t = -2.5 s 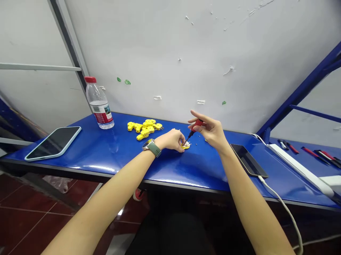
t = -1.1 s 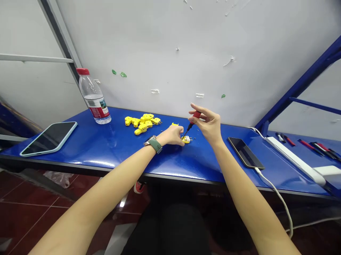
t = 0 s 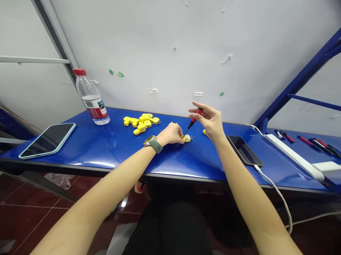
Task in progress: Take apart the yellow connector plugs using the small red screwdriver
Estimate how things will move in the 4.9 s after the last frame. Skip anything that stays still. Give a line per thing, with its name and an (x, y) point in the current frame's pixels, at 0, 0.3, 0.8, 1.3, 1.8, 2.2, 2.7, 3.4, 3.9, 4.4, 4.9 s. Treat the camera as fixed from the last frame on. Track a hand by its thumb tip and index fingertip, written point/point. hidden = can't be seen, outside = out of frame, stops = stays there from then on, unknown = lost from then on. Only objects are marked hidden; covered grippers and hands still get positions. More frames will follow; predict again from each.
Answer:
small red screwdriver: (193, 120) (190, 119) (193, 119) (202, 125) (208, 129) (199, 125) (197, 127) (195, 130) (192, 133) (191, 134) (191, 131)
yellow connector plug: (186, 139) (186, 139) (186, 139) (181, 141) (181, 141) (181, 141) (181, 141) (181, 141) (181, 141) (181, 141) (181, 134)
yellow plug cover: hidden hidden hidden hidden (174, 125) (184, 117) (183, 125) (183, 136) (182, 138) (181, 140) (182, 132)
left hand: (183, 143)/(182, 141) (183, 142)/(181, 142) (182, 142)/(180, 142) (180, 147)/(176, 136) (170, 124)/(171, 122) (180, 120)/(179, 121) (182, 120)/(181, 122) (173, 117)/(173, 126) (177, 148)/(174, 141) (176, 147)/(173, 142) (184, 140)/(177, 138)
right hand: (193, 114)/(192, 103) (191, 112)/(190, 102) (189, 112)/(196, 108) (206, 135)/(211, 133) (201, 137)/(204, 133) (189, 128)/(187, 116) (185, 130)/(183, 122) (184, 139)/(183, 134) (183, 143)/(181, 137) (183, 145)/(181, 140) (181, 139)/(179, 134)

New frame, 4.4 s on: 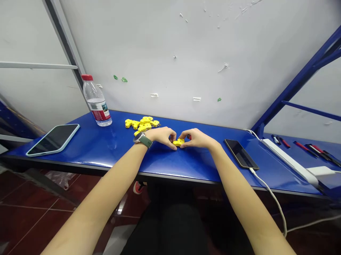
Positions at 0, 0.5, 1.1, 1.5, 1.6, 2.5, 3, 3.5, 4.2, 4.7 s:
small red screwdriver: (189, 137) (189, 134) (199, 129) (203, 129) (209, 124) (202, 124) (201, 126) (192, 134) (189, 129) (186, 129)
yellow connector plug: (178, 143) (179, 137) (163, 113) (159, 116) (160, 117) (159, 128) (163, 128) (168, 124) (173, 128) (176, 131)
yellow plug cover: (179, 142) (179, 134) hidden hidden hidden hidden hidden hidden hidden hidden
yellow connector plug: hidden hidden hidden (199, 134) (203, 125) hidden hidden (208, 133) stops
left hand: (175, 149)/(172, 144) (182, 142)/(176, 141) (165, 115)/(164, 116) (158, 121)/(159, 117) (158, 122)/(158, 118) (158, 133)/(157, 129) (162, 134)/(161, 132) (172, 129)/(168, 128) (177, 137)/(174, 134) (181, 141)/(178, 136)
right hand: (181, 147)/(180, 142) (180, 141)/(177, 136) (197, 134)/(196, 134) (198, 135)/(197, 132) (202, 127)/(202, 125) (200, 126)/(197, 125) (197, 128)/(194, 126) (184, 137)/(182, 138) (180, 132)/(181, 132) (180, 131)/(180, 131)

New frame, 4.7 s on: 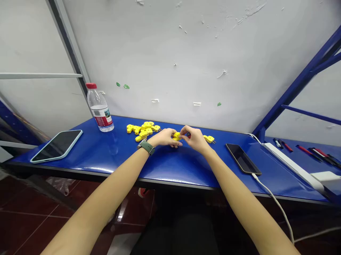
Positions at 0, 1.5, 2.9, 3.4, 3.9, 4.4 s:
small red screwdriver: (187, 134) (193, 125) stops
right hand: (181, 136)/(181, 135) (198, 121)/(199, 118) (192, 123)/(193, 117) (196, 120)/(195, 121) (193, 121)/(194, 116) (192, 122)/(192, 115)

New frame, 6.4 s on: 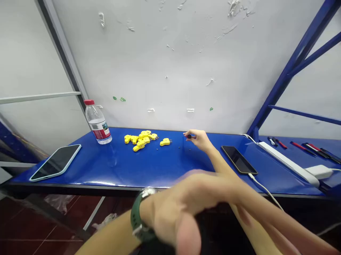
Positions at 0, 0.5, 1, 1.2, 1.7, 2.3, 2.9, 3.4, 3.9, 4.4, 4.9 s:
small red screwdriver: (190, 136) (187, 147) (183, 143) stops
right hand: (186, 139)/(186, 137) (189, 147)/(182, 149) (188, 140)/(182, 136) (184, 140)/(181, 136) (179, 142)/(177, 139) (177, 146)/(176, 139) stops

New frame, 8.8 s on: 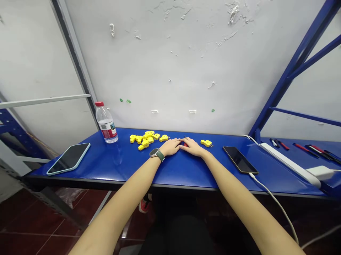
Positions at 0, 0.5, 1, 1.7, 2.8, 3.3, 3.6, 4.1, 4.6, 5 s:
small red screwdriver: (186, 144) (186, 144) (186, 144) (185, 145) (190, 132) (187, 133) stops
yellow connector plug: (164, 137) (164, 137) (164, 137) (168, 137) (182, 150) stops
left hand: (180, 146)/(183, 142) (181, 146)/(183, 141) (180, 146)/(183, 142) (168, 138)/(168, 136) (185, 155)/(184, 150) stops
right hand: (180, 146)/(178, 140) (179, 146)/(178, 140) (179, 147)/(178, 140) (189, 147)/(182, 148) (192, 130)/(189, 122) (186, 132)/(184, 124) (189, 130)/(185, 125) (190, 128)/(187, 122) (183, 133)/(185, 124) (183, 134)/(184, 122)

